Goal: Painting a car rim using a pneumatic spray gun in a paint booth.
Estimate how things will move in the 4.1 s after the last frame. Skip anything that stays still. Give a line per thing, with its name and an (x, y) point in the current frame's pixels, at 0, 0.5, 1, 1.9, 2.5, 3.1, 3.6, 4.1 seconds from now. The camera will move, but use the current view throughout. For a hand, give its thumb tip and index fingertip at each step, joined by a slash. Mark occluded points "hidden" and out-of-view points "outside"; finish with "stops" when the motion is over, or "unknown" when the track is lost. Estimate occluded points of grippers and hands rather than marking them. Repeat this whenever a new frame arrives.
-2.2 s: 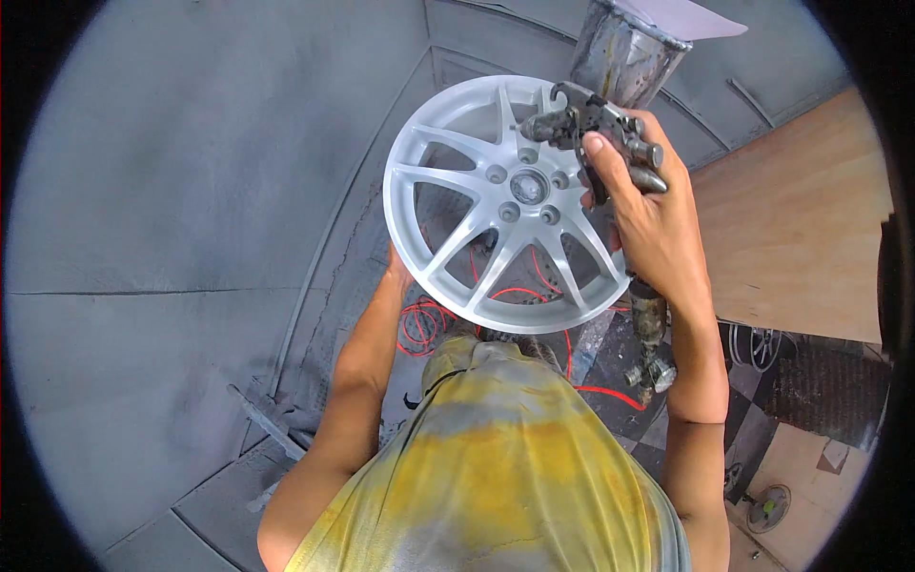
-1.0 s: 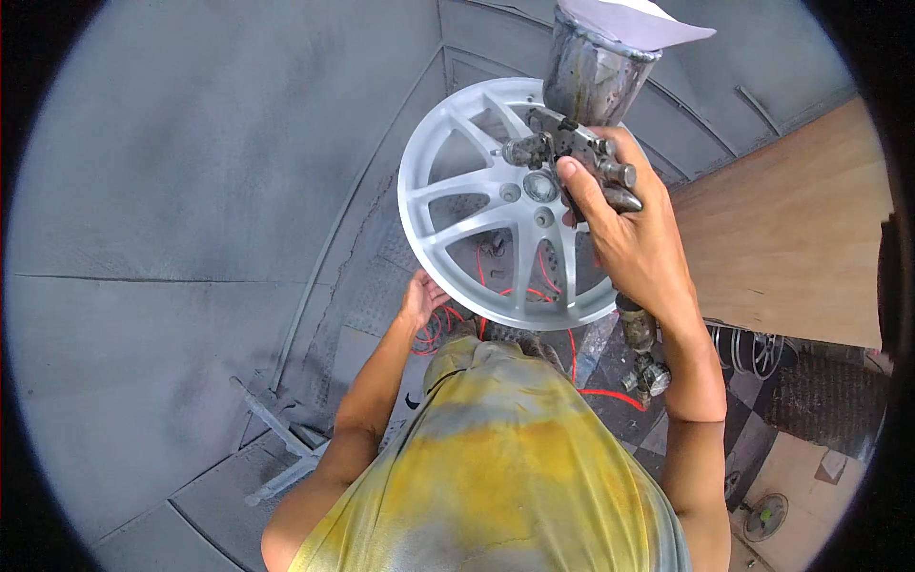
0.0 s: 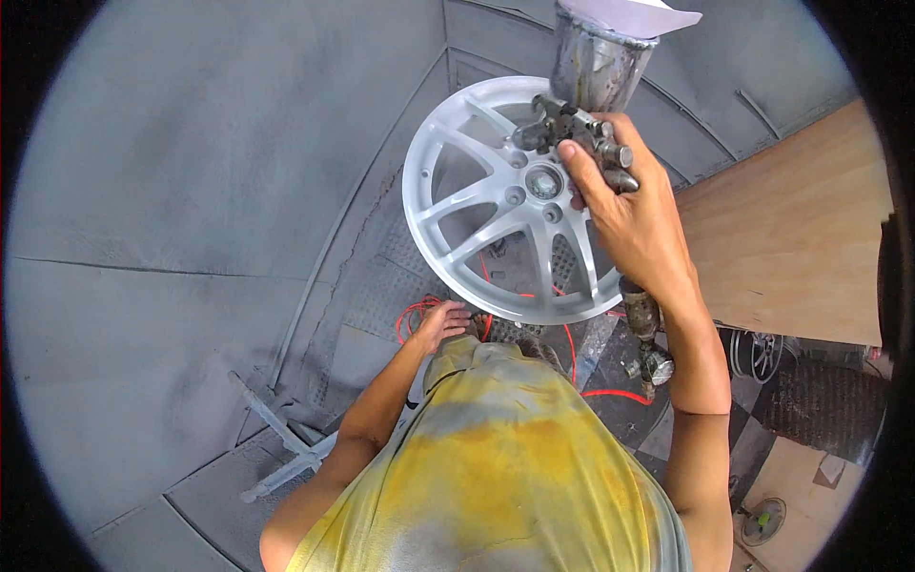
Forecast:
silver alloy car rim: (540, 187) (536, 188) (539, 193) (598, 220) (590, 241) (574, 232) stops
pneumatic spray gun with paint cup: (583, 134) (608, 119) (615, 126) (772, 293) (726, 335) (671, 347) (672, 276) (629, 304)
left hand: (454, 301)/(466, 308) (430, 273)/(442, 278) (436, 319)/(445, 326) (473, 307)/(490, 307) (495, 288)/(510, 284) (526, 284)/(548, 276) (525, 304)/(529, 304) (464, 285)/(473, 283)
right hand: (567, 151)/(581, 141) (589, 128)/(604, 122) (596, 135)/(610, 125) (765, 302)/(762, 296) (719, 353)/(716, 330) (663, 376)/(664, 334) (659, 301)/(665, 278) (624, 332)/(625, 294)

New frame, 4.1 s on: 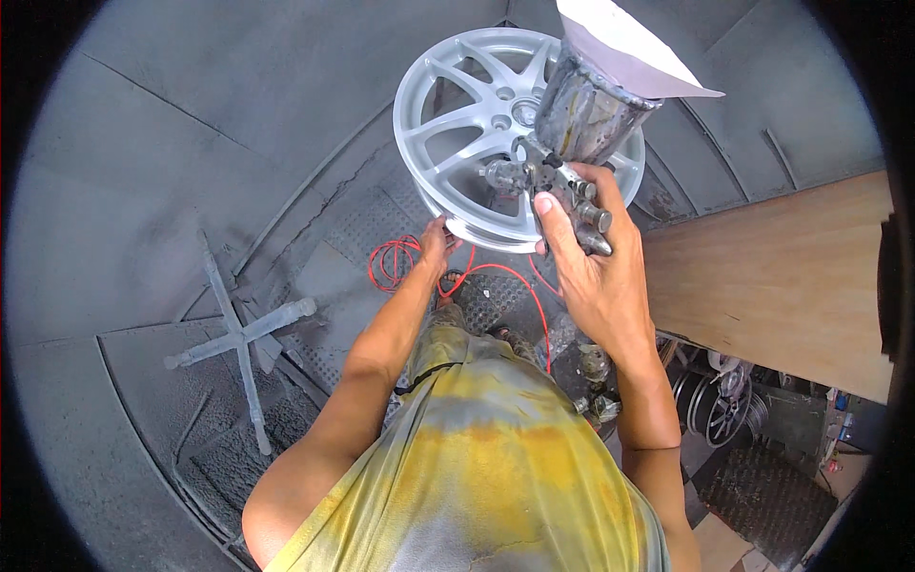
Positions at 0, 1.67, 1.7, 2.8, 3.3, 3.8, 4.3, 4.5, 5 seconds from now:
silver alloy car rim: (523, 124) (523, 132) (523, 132) (507, 109) (510, 119) (515, 121) (518, 118) (553, 110) (569, 97)
pneumatic spray gun with paint cup: (559, 179) (579, 182) (572, 183) (545, 142) (581, 172) (554, 177) (626, 188) (677, 223) (710, 202)
left hand: (440, 215)/(449, 218) (415, 415)/(409, 415) (415, 412)/(409, 412) (458, 227)/(469, 238) (497, 267)/(501, 270) (436, 222)/(443, 220) (473, 235)/(478, 234) (486, 241)/(485, 242) (499, 246)/(499, 246)
right hand: (545, 198)/(560, 176) (563, 207)/(578, 195) (557, 207)/(573, 193) (530, 159)/(547, 147) (559, 189)/(577, 177) (537, 194)/(553, 176) (604, 207)/(621, 195) (658, 233)/(672, 228) (695, 204)/(702, 216)

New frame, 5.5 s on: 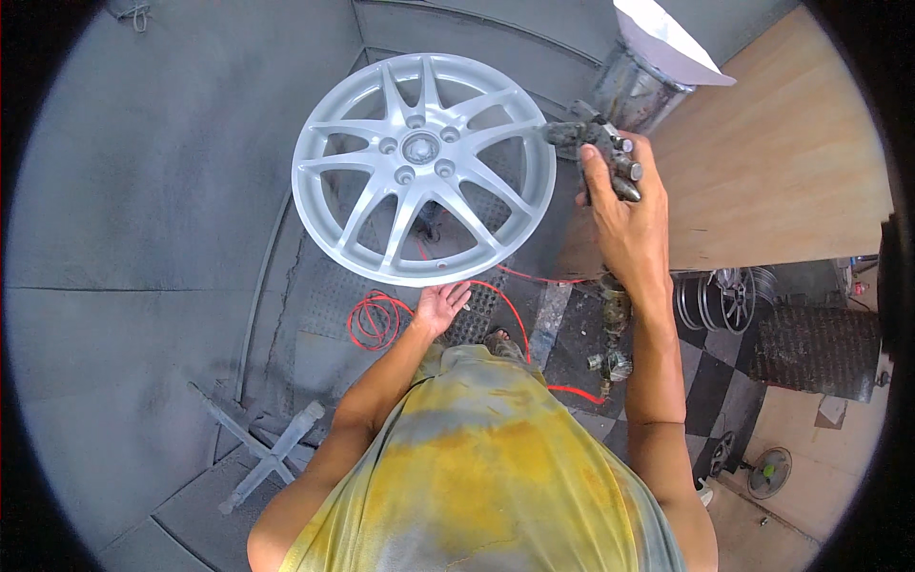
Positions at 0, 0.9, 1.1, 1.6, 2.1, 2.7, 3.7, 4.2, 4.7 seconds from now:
silver alloy car rim: (422, 157) (400, 161) (399, 163) (385, 175) (389, 183) (385, 186) (366, 218) (366, 218) (372, 234)
pneumatic spray gun with paint cup: (603, 139) (586, 135) (566, 148) (594, 153) (566, 164) (556, 162) (572, 172) (560, 182) (497, 210)
left hand: (442, 279)/(449, 278) (362, 271)/(384, 269) (348, 260)/(367, 261) (319, 232)/(338, 230) (363, 281)/(389, 274) (326, 247)/(347, 244) (496, 361)/(490, 363) (500, 374)/(494, 379) (391, 337)/(412, 326)
right hand: (589, 150)/(605, 147) (567, 150)/(578, 153) (550, 157)/(562, 157) (574, 167)/(592, 167) (546, 179)/(563, 175) (531, 177)/(545, 182) (562, 193)/(572, 180) (548, 208)/(558, 192) (483, 249)/(499, 221)

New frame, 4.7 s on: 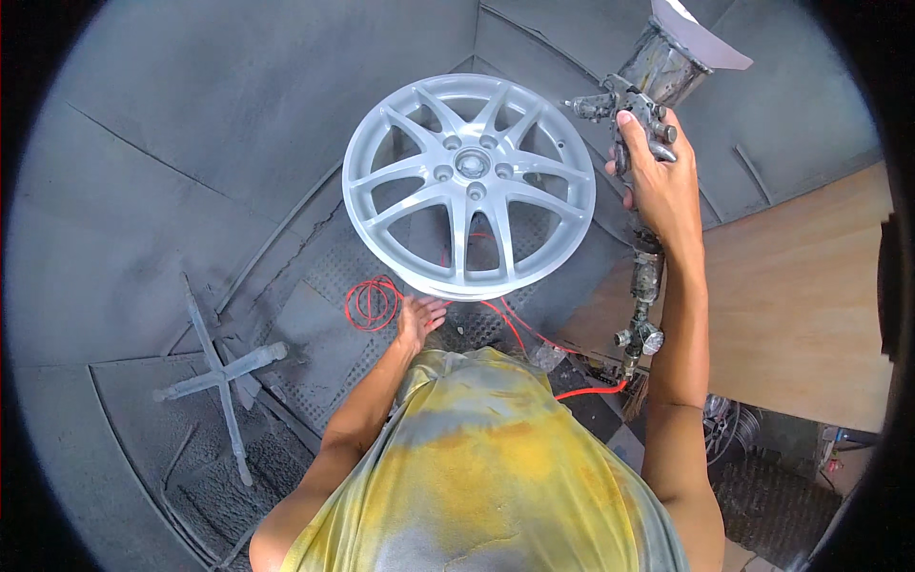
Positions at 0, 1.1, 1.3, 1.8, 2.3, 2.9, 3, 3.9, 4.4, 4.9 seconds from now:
silver alloy car rim: (472, 173) (449, 177) stops
pneumatic spray gun with paint cup: (636, 107) (635, 221) (631, 227) (651, 228) (647, 231) (644, 228) (644, 227) (636, 227) (645, 228) (674, 238)
left hand: (415, 292)/(435, 297) (494, 357)/(500, 343) (598, 373)/(605, 332) (639, 335)/(632, 323) (637, 332)/(632, 312) (617, 327)/(619, 306) (615, 327)/(615, 310) (613, 325)/(614, 301) (623, 334)/(627, 294) (658, 368)/(655, 318)
right hand: (627, 117)/(627, 126) (628, 231)/(621, 228) (626, 238)/(621, 234) (432, 457)/(426, 436) (352, 473)/(347, 463) (307, 400)/(301, 386) (315, 396)/(311, 383) (506, 324)/(503, 317) (623, 266)/(631, 257) (667, 251)/(660, 246)

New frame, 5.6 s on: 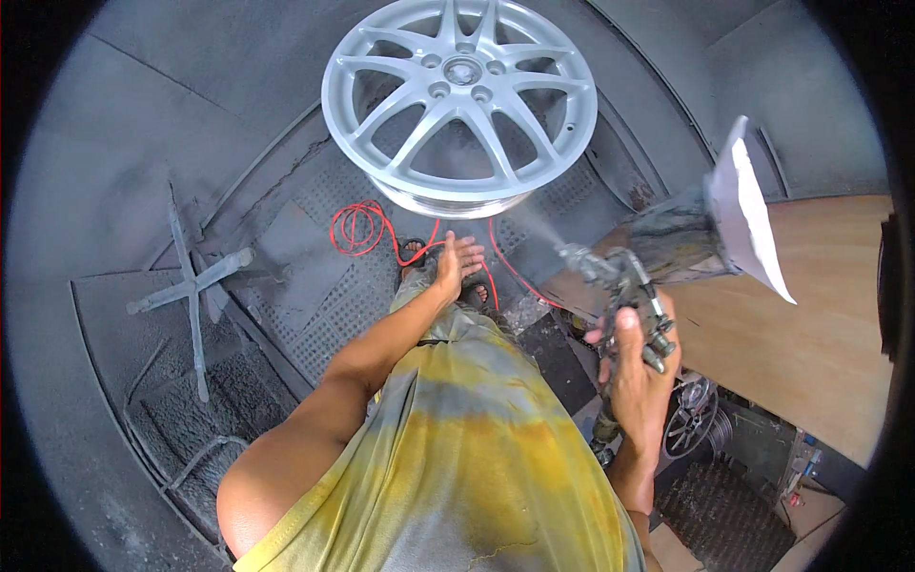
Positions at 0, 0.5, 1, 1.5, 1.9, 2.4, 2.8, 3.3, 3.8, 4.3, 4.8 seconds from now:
silver alloy car rim: (460, 89) (460, 87) (471, 88) (476, 92) (476, 92) (476, 92) (461, 94) (446, 122) (446, 117) (446, 110) (468, 108)
pneumatic spray gun with paint cup: (633, 286) (533, 310) (522, 359) (506, 353) (550, 342) (629, 315) (705, 243) (529, 15) outside outside outside
left hand: (450, 229)/(475, 240) (431, 210)/(455, 217) (341, 136)/(355, 145) (349, 293)/(351, 295) (374, 273)/(372, 280) (383, 262)/(392, 272) (352, 162)/(377, 173) (361, 119)/(380, 123) (366, 175)/(386, 175) (370, 199)/(391, 204) (373, 138)/(384, 138)
right hand: (623, 307)/(624, 285) (507, 336)/(537, 298) (492, 368)/(518, 358) (482, 357)/(507, 347) (522, 348)/(542, 339) (615, 329)/(624, 315) (689, 244)/(681, 251) (489, 1)/(525, 53) outside/(452, 3) outside outside

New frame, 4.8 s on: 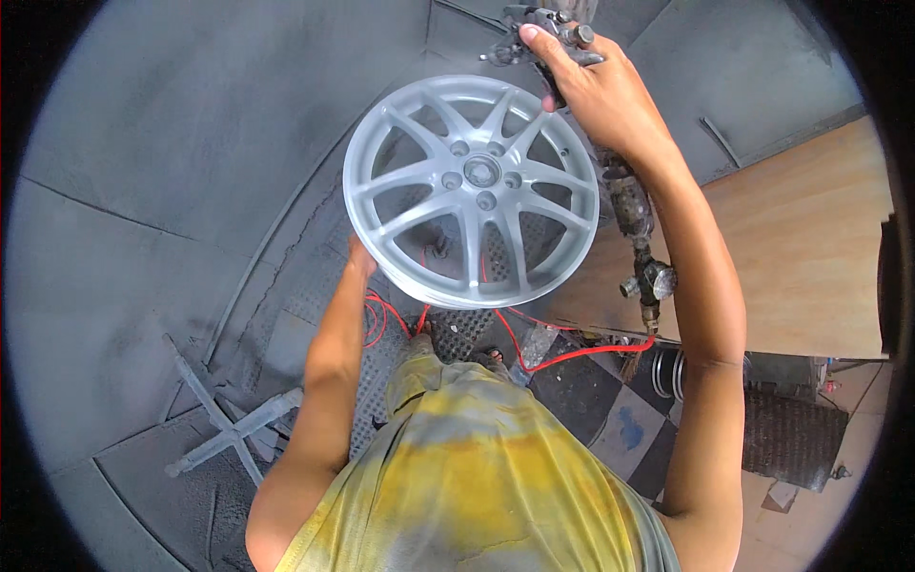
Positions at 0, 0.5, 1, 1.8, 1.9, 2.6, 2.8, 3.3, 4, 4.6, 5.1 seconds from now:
pneumatic spray gun with paint cup: (550, 40) (642, 84) (713, 190) (703, 309) (702, 314) (629, 263) (667, 208) (667, 243) (664, 280) (705, 271) (721, 304)
left hand: (367, 223)/(377, 219) (451, 317)/(459, 315) (439, 305)/(445, 303) (427, 358)/(426, 365) (418, 365)/(417, 371) (392, 382)/(394, 382) (377, 370)/(379, 373) (376, 345)/(377, 346) (378, 340)/(377, 344) (380, 286)/(397, 284) (445, 293)/(463, 283)
right hand: (525, 33)/(539, 66) (622, 70)/(633, 107) (706, 184)/(703, 209) (695, 315)/(690, 319) (692, 322)/(688, 325) (618, 286)/(608, 281) (653, 219)/(645, 228) (660, 256)/(646, 263) (655, 288)/(648, 299) (695, 278)/(685, 293) (716, 317)/(703, 329)

